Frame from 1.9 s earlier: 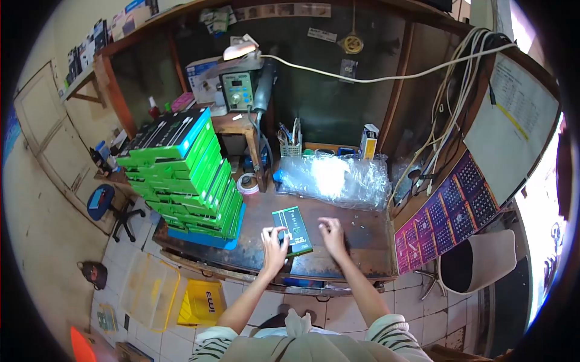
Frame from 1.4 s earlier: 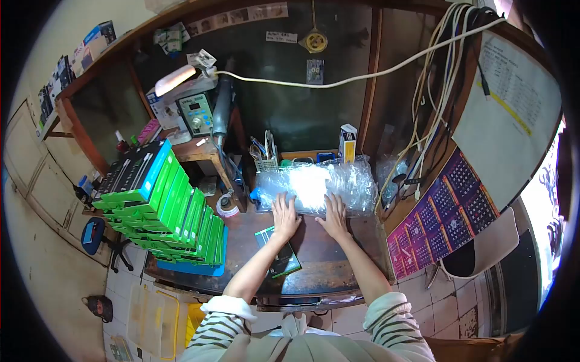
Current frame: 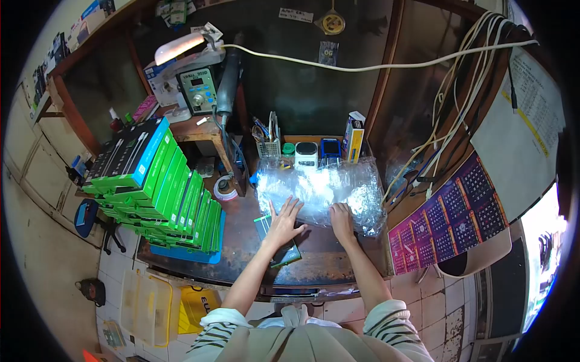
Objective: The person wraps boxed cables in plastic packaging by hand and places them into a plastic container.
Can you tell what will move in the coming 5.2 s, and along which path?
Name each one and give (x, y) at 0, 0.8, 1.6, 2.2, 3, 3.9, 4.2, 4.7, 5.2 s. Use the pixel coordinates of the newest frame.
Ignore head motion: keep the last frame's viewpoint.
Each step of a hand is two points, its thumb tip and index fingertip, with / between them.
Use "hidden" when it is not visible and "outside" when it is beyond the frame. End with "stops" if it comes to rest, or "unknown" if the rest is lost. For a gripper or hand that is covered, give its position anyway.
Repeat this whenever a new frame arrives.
black and green cable box: (280, 244) (280, 244) (280, 244) (280, 244) (280, 244) (280, 244) (274, 242) (264, 246) (272, 242)
clear plastic sleeve: hidden (312, 209) (243, 253) (218, 270) (198, 283) (222, 275) (222, 278) (223, 278) (229, 280)
left hand: (306, 226)/(302, 204) (281, 205)/(278, 203) (200, 252)/(201, 253) (206, 251)/(203, 245) (189, 250)/(175, 243) (207, 233)/(202, 230) (214, 237)/(210, 234) (213, 239)/(209, 236) (220, 240)/(216, 237)
right hand: (331, 209)/(332, 209) (339, 200)/(340, 198) (287, 219)/(288, 212) (211, 248)/(214, 244) (208, 246)/(204, 236) (245, 237)/(244, 228) (268, 254)/(293, 228) (271, 262)/(281, 227) (279, 238)/(284, 216)

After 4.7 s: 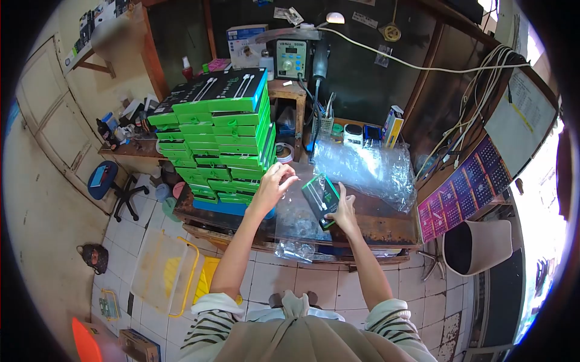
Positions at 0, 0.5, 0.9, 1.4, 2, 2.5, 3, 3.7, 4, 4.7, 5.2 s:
black and green cable box: (324, 200) (339, 192) (338, 192) (385, 162) (364, 154) (355, 159) (351, 159) (342, 159) (345, 162) (344, 164) (330, 146)
clear plastic sleeve: (298, 218) (302, 221) (304, 221) (319, 217) (320, 220) (309, 204) (310, 206) (310, 206) (313, 208) (310, 207) (314, 203)
left hand: (296, 179)/(291, 176) (302, 181)/(297, 179) (303, 183)/(298, 180) (318, 186)/(317, 180) (326, 190)/(325, 184) (311, 180)/(309, 173) (306, 174)/(309, 169) (307, 180)/(306, 176) (312, 182)/(302, 162) (320, 180)/(308, 156) (317, 168)/(302, 144)
right hand: (327, 217)/(342, 183) (344, 189)/(352, 169) (336, 197)/(354, 182) (381, 170)/(374, 169) (351, 175)/(352, 161) (344, 183)/(349, 167) (345, 186)/(349, 169) (341, 184)/(346, 169) (343, 182)/(346, 169) (341, 185)/(346, 170) (336, 181)/(340, 170)

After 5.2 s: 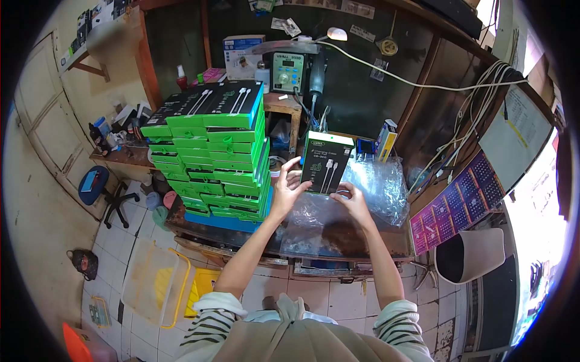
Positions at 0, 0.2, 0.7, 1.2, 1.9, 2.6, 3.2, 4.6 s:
black and green cable box: (325, 163) (324, 165) (327, 176) (322, 195) (318, 208) (316, 212) (322, 232) (325, 214)
clear plastic sleeve: (308, 220) (312, 219) (317, 222) (316, 219) (314, 226) (314, 225) (326, 209) (329, 189)
left hand: (311, 185)/(297, 160) (312, 188)/(300, 160) (314, 198)/(305, 144) (314, 193)/(311, 175) (309, 207)/(305, 200) (305, 194)/(302, 189) (318, 162)/(315, 163) (318, 193)/(314, 191)
right hand: (330, 197)/(334, 186) (332, 191)/(336, 183) (336, 199)/(356, 158) (338, 197)/(339, 178) (332, 209)/(335, 203) (332, 203)/(333, 198) (357, 167)/(357, 169) (341, 194)/(343, 198)

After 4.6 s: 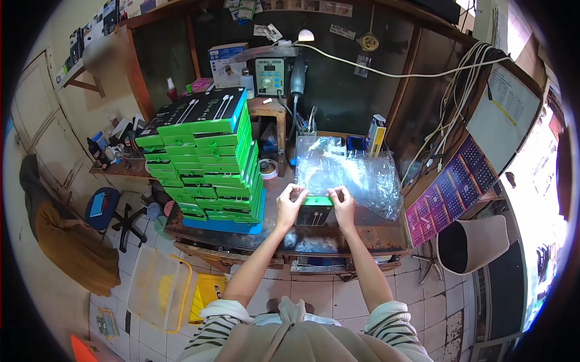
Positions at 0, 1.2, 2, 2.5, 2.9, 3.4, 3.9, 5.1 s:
black and green cable box: (314, 211) (315, 210) (274, 254) (169, 310) (137, 279) (161, 279) (163, 266) (160, 261)
clear plastic sleeve: (317, 186) (317, 201) (274, 254) (169, 310) (137, 279) (161, 279) (163, 266) (160, 261)
left hand: (306, 190)/(303, 189) (310, 216)/(306, 199) (266, 265)/(252, 251) (170, 321)/(166, 313) (147, 294)/(130, 286) (165, 292)/(162, 288) (167, 279)/(159, 270) (158, 272)/(153, 263)
right hand: (329, 190)/(331, 194) (317, 214)/(320, 198) (282, 261)/(287, 253) (177, 320)/(182, 312) (144, 285)/(147, 277) (164, 283)/(167, 276) (171, 273)/(170, 265) (172, 273)/(169, 266)

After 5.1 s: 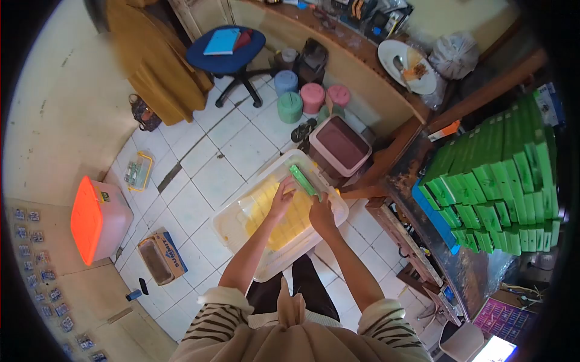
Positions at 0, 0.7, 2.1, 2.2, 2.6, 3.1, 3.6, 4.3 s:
black and green cable box: (556, 211) (556, 211) hidden hidden hidden (474, 267) stops
pile of clear plastic sleeves: (500, 256) (500, 256) (500, 256) (500, 256) (500, 256) (500, 256) (504, 253) (513, 269)
left hand: (292, 194)/(290, 175) (297, 298)/(301, 294) unknown
right hand: (316, 210)/(316, 198) (340, 315)/(339, 312) unknown

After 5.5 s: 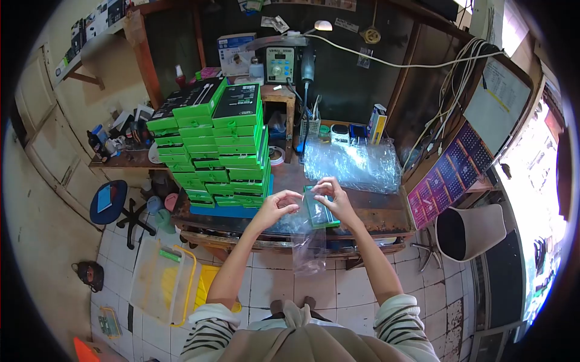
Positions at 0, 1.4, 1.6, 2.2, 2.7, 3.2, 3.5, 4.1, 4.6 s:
black and green cable box: (320, 207) (320, 207) (320, 205) (316, 204) (364, 166) (343, 161) (343, 170) (342, 180) (335, 179)
right hand: (316, 197)/(319, 186) (332, 192)/(331, 185) (316, 214)/(337, 194) (312, 213)/(337, 184) (364, 174)/(360, 169) (332, 182)/(338, 171) (333, 193)/(340, 180) (335, 205)/(340, 183) (332, 206)/(336, 183)

